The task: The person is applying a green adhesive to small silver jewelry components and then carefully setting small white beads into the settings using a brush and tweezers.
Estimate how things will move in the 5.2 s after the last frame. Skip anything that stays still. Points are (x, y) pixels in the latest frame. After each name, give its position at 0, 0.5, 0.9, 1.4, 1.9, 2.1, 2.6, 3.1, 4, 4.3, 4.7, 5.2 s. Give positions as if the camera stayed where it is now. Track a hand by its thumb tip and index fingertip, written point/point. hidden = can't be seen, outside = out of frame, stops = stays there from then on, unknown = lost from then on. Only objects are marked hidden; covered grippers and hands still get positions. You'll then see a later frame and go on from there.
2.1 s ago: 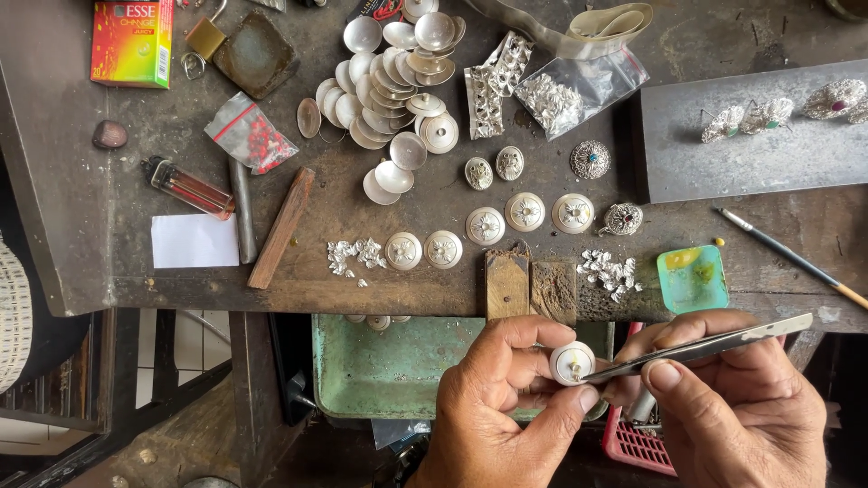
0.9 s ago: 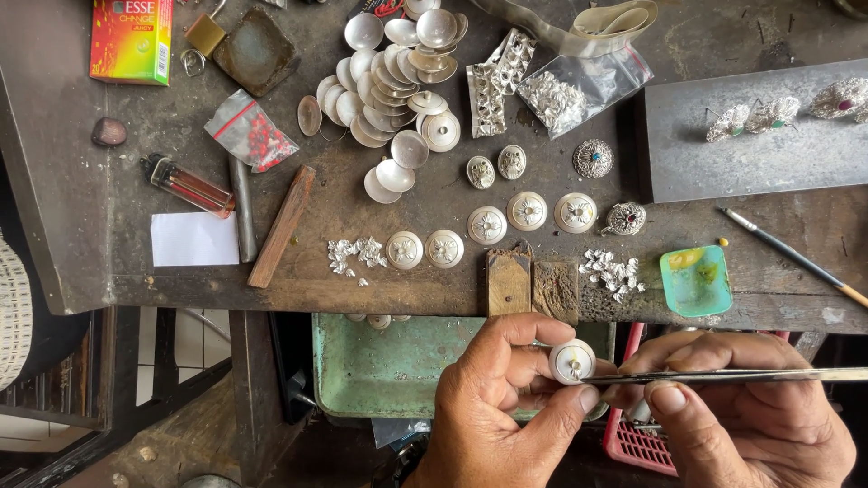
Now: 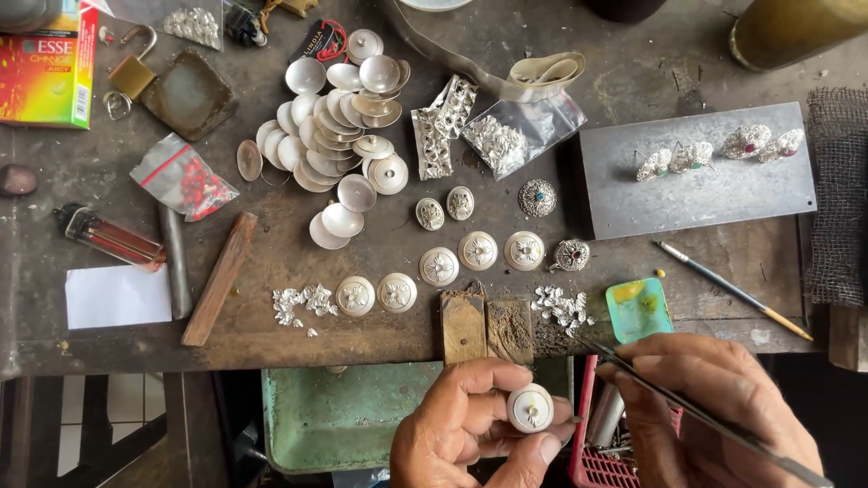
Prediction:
round silver domed jewelry piece: (530, 408) (529, 408) (531, 411) (559, 437) (560, 434) (559, 432) (557, 432) (555, 432) (542, 425) stops
long metal tweezers: (705, 413) (693, 419) (705, 420) (694, 386) (682, 381) (683, 379) (718, 398) (714, 433) (675, 468) (675, 467) (677, 458) (684, 475)
left hand: (551, 431)/(531, 382) (551, 430)/(528, 381) (551, 433)/(531, 384) (565, 462)/(566, 413) (565, 459)/(569, 410) (565, 459)/(567, 409) (570, 462)/(559, 406) (572, 460)/(557, 404) (571, 447)/(541, 404) stops
right hand: (625, 375)/(641, 362) (617, 399)/(617, 368) (637, 388)/(644, 378) (650, 422)/(647, 393) (638, 419)/(637, 395) (633, 417)/(636, 393) (656, 427)/(667, 396) (647, 444)/(668, 415) (605, 454)/(607, 454) (606, 452)/(600, 457) (613, 444)/(618, 434) (621, 459)/(628, 444)

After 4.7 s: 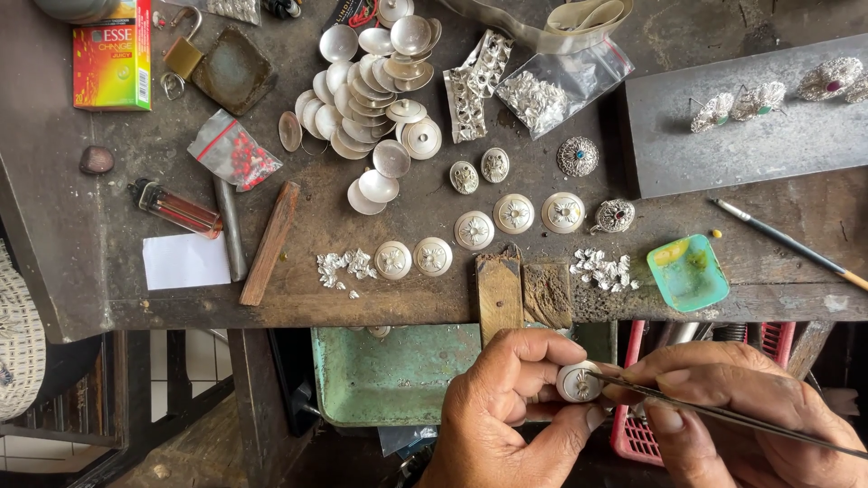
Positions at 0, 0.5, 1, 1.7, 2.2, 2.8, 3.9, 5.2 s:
long metal tweezers: (727, 415) (733, 431) (714, 444) (704, 448) (684, 445) (670, 447) stops
right hand: (656, 399)/(662, 390) (664, 414)/(672, 399) (648, 428)/(639, 435) (663, 445)/(661, 435) (671, 448)/(648, 408) (656, 451)/(639, 414) (648, 470)/(647, 414) (647, 473)/(649, 433)

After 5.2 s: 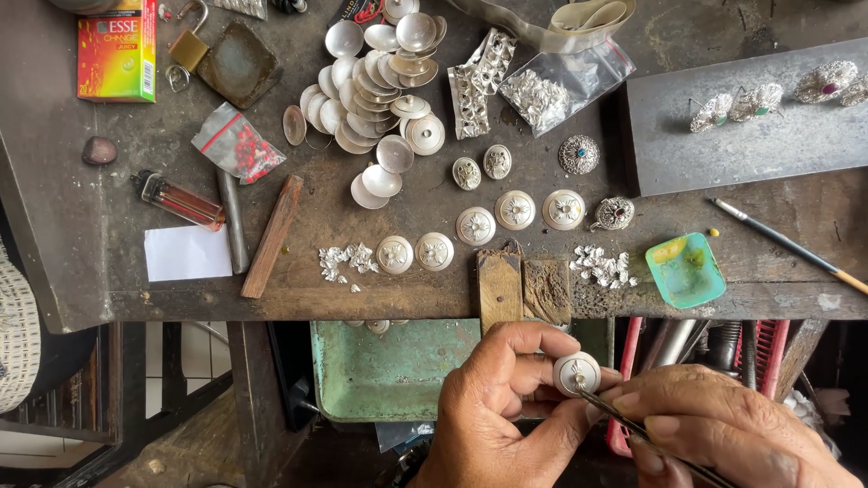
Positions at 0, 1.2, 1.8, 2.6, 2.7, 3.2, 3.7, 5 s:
round silver domed jewelry piece: (576, 374) (569, 368) (563, 369) (541, 361) (537, 360) (550, 364) (524, 365) (464, 340)
long metal tweezers: (665, 439) (713, 358) (737, 356) outside outside outside hidden hidden
black-handled metal snips: hidden hidden hidden outside outside outside hidden (576, 392)
left hand: (608, 399)/(576, 353) (596, 396)/(566, 349) (590, 398)/(564, 347) (576, 377)/(537, 333) (569, 379)/(530, 337) (577, 383)/(543, 339) (559, 393)/(517, 339) (494, 369)/(461, 317)
right hand: (645, 466)/(648, 426) (647, 378)/(654, 349) (670, 378)/(677, 353) outside outside outside unknown

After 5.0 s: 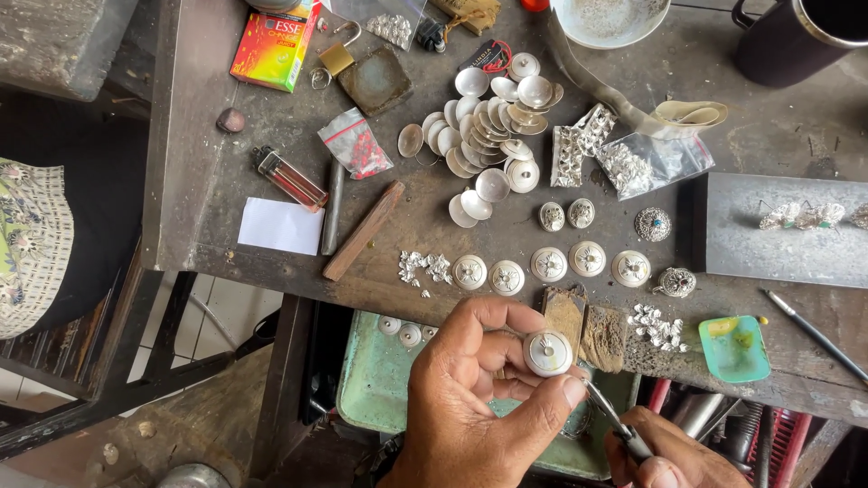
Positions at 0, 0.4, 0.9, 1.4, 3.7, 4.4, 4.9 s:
round silver domed jewelry piece: (548, 352) (546, 353) (546, 352) (546, 351) (608, 403) (601, 385) (590, 376)
long metal tweezers: hidden hidden hidden hidden hidden (796, 457) (764, 444)
left hand: (577, 383)/(545, 333) (576, 381)/(543, 332) (576, 381)/(543, 329) (575, 381)/(545, 332) (634, 439)/(611, 383) (625, 416)/(597, 365) (619, 409)/(583, 356)
right hand: (644, 444)/(607, 468) (640, 443)/(611, 476) (641, 447)/(626, 483) (635, 448)/(629, 479) unknown

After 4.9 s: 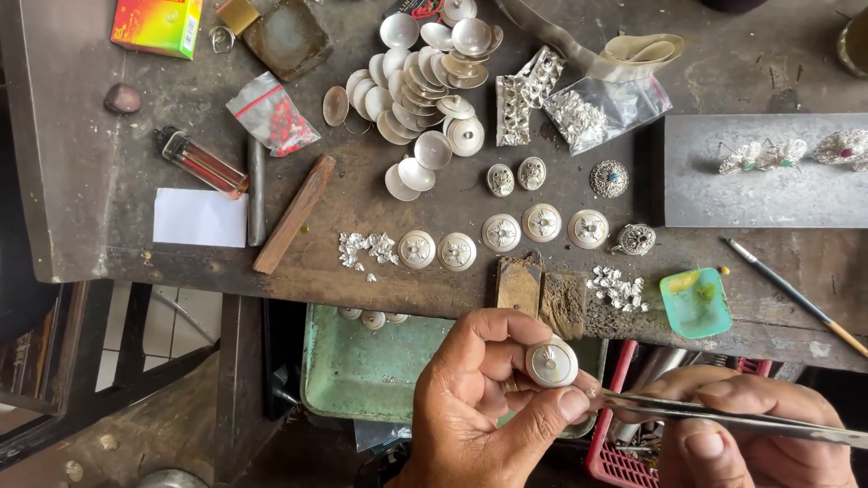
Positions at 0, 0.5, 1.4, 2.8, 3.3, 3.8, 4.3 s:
round silver domed jewelry piece: (551, 362) (554, 363) (582, 379) stops
long metal tweezers: (735, 419) (732, 415) (716, 375) (735, 400) (724, 386) (710, 371) (736, 394)
left hand: (582, 397)/(543, 340) (586, 392)/(547, 339) (598, 413)/(583, 357) stops
right hand: (697, 432)/(724, 397) (690, 425)/(706, 395) (673, 395)/(674, 376) (683, 416)/(696, 390) (677, 405)/(688, 375) (674, 394)/(655, 375) (676, 408)/(689, 388)

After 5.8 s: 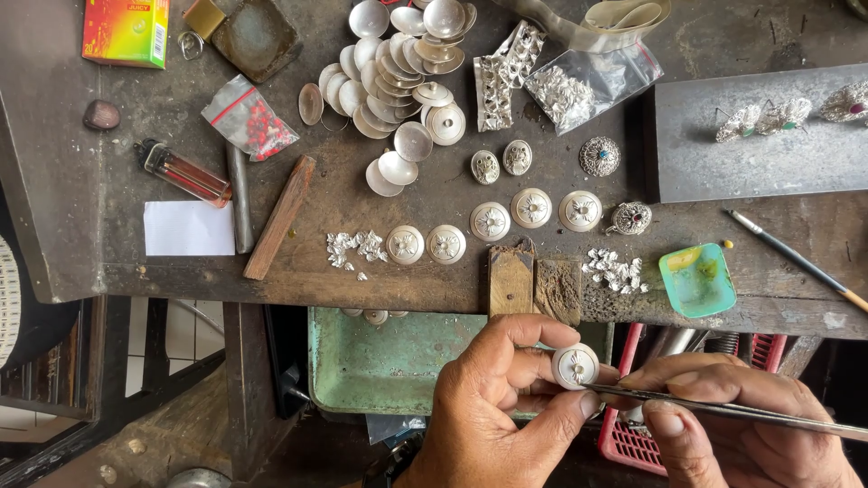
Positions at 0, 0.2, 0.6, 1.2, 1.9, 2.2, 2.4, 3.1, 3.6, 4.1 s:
round silver domed jewelry piece: (575, 366) (575, 365) (575, 367) (575, 365) (574, 366) (575, 365) (574, 365) (577, 375) (579, 379) (586, 382)
long metal tweezers: (728, 409) (728, 408) (728, 410) (729, 408) (727, 409) (728, 409) (728, 409) (800, 432) outside outside
left hand: (594, 397)/(576, 347) (594, 399)/(575, 346) (594, 396)/(576, 346) (593, 397)/(575, 345) (593, 397)/(576, 345) (593, 397)/(575, 344) (592, 395)/(575, 344) (598, 404)/(582, 355) (605, 408)/(577, 351) (611, 417)/(584, 358)
right hand: (660, 409)/(673, 397) (659, 408)/(675, 393) (663, 409)/(687, 388) (657, 410)/(683, 385) (659, 408)/(692, 386) (657, 409)/(690, 383) (654, 409)/(691, 383) (758, 419)/(779, 414) outside outside

